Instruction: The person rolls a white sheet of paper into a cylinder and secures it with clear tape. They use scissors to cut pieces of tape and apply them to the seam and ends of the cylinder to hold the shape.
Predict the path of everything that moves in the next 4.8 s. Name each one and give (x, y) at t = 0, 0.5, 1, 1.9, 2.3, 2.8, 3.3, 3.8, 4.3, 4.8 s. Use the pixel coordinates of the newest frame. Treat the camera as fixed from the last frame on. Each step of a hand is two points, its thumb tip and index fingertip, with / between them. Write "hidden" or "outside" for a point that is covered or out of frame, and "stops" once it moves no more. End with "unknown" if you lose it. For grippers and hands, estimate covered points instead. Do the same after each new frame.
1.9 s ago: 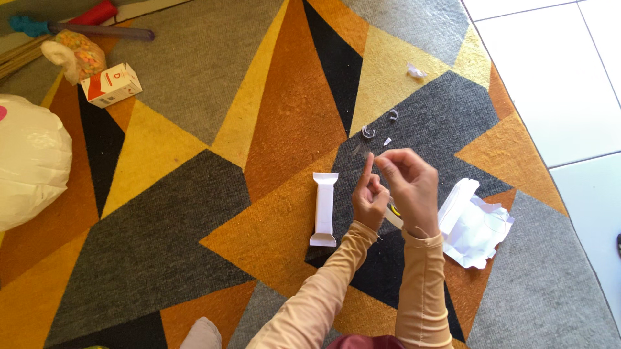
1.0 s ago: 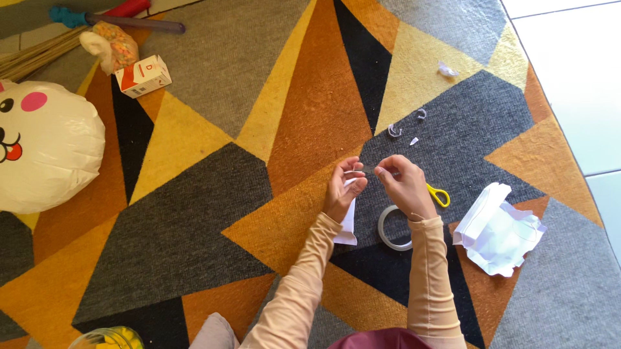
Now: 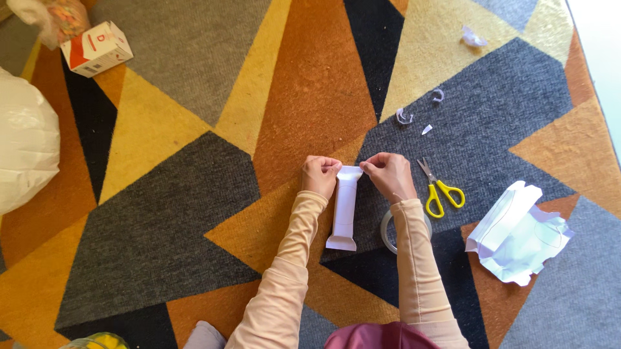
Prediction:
white paper tube with flattened ends: (344, 207) (344, 207) (348, 209) (346, 207) (346, 205) (351, 201) stops
left hand: (339, 164)/(337, 165) (339, 166)/(337, 166) (340, 167)/(338, 167) (340, 167)/(326, 159) (343, 166)/(328, 159) (342, 163)/(326, 157) (340, 165)/(325, 156) (346, 166)/(349, 157) (347, 169)/(356, 155) (352, 173)/(356, 162)
right hand: (363, 164)/(368, 165) (364, 167)/(365, 168) (362, 168)/(364, 168) (366, 170)/(366, 172) (366, 168)/(368, 170) (374, 164)/(379, 159) (372, 169)/(369, 164) (369, 166)/(365, 158) (366, 170)/(364, 160) (367, 170)/(364, 163)

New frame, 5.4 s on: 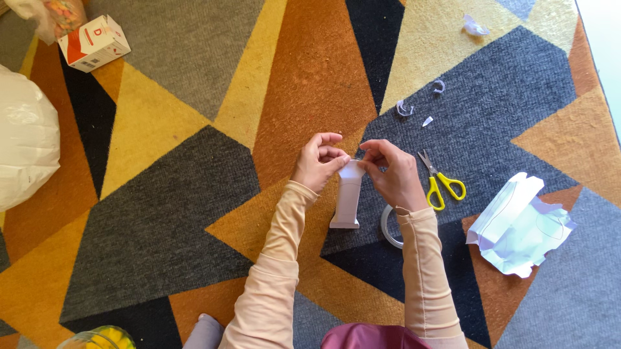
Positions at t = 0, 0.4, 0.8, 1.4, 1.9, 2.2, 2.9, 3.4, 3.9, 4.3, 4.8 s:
white paper tube with flattened ends: (348, 194) (347, 194) (348, 192) (350, 194) (351, 193) (351, 194) (351, 195) (352, 199) (352, 199) (351, 207) (366, 188)
left hand: (348, 158)/(339, 138) (346, 154)/(333, 140) (348, 156)/(329, 137) (347, 163)/(338, 140) (349, 163)/(346, 159) (354, 166)/(356, 155) (353, 168)/(353, 156) (351, 170)/(349, 164) (350, 169)/(339, 166) (350, 158)/(348, 167) (368, 199)/(365, 170)
right hand: (361, 164)/(364, 148) (356, 163)/(354, 155) (362, 163)/(366, 145) (375, 152)/(384, 141) (371, 165)/(366, 160) (367, 165)/(362, 157) (367, 168)/(363, 158) (366, 170)/(364, 166) (367, 171)/(374, 172) (367, 173)/(371, 174) (412, 151)/(407, 158)

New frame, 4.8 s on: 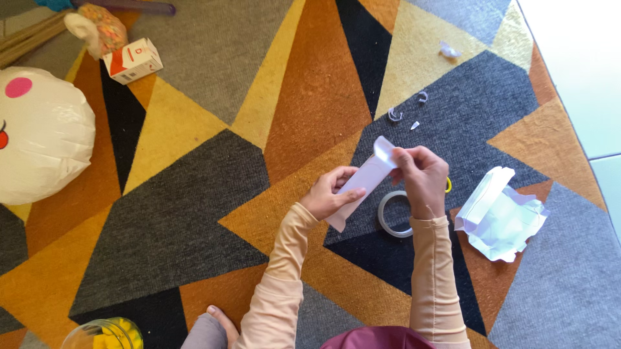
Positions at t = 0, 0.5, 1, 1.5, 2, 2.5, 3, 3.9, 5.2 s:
white paper tube with flattened ends: (362, 183) (380, 177) (435, 191) (425, 187) (415, 178) (429, 190) (427, 187) (369, 156) (340, 138)
left hand: (364, 192)/(360, 172) (365, 175)/(347, 148) (410, 218)/(400, 186) (372, 178)/(381, 165) (344, 166)/(366, 150) (338, 162)/(384, 161) (318, 163)/(373, 148) (328, 159)/(340, 143) (296, 157)/(298, 149)
right hand: (397, 149)/(394, 156) (395, 153)/(393, 129) (451, 137)/(412, 119) (446, 139)/(402, 106) (420, 130)/(421, 108) (442, 153)/(411, 113) (485, 129)/(427, 92) (406, 117)/(387, 109) (392, 134)/(386, 132)

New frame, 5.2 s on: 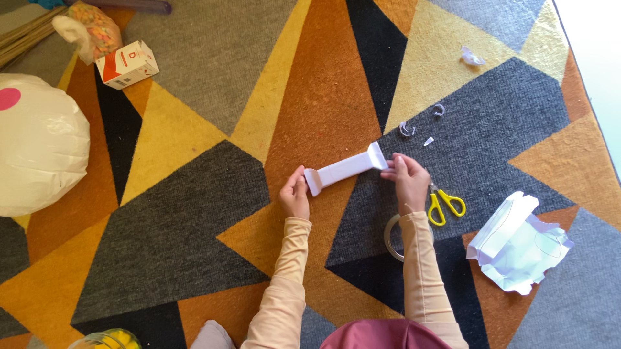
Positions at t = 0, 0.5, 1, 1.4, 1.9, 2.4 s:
left hand: (299, 177)/(301, 168) (305, 179)/(308, 181) (273, 148)/(289, 122) (246, 128)/(306, 77) (236, 134)/(304, 74) unknown
right hand: (399, 158)/(393, 154) (393, 156)/(392, 143) (460, 140)/(437, 120) (540, 146)/(496, 95) (561, 150)/(513, 90) (562, 147)/(512, 87)

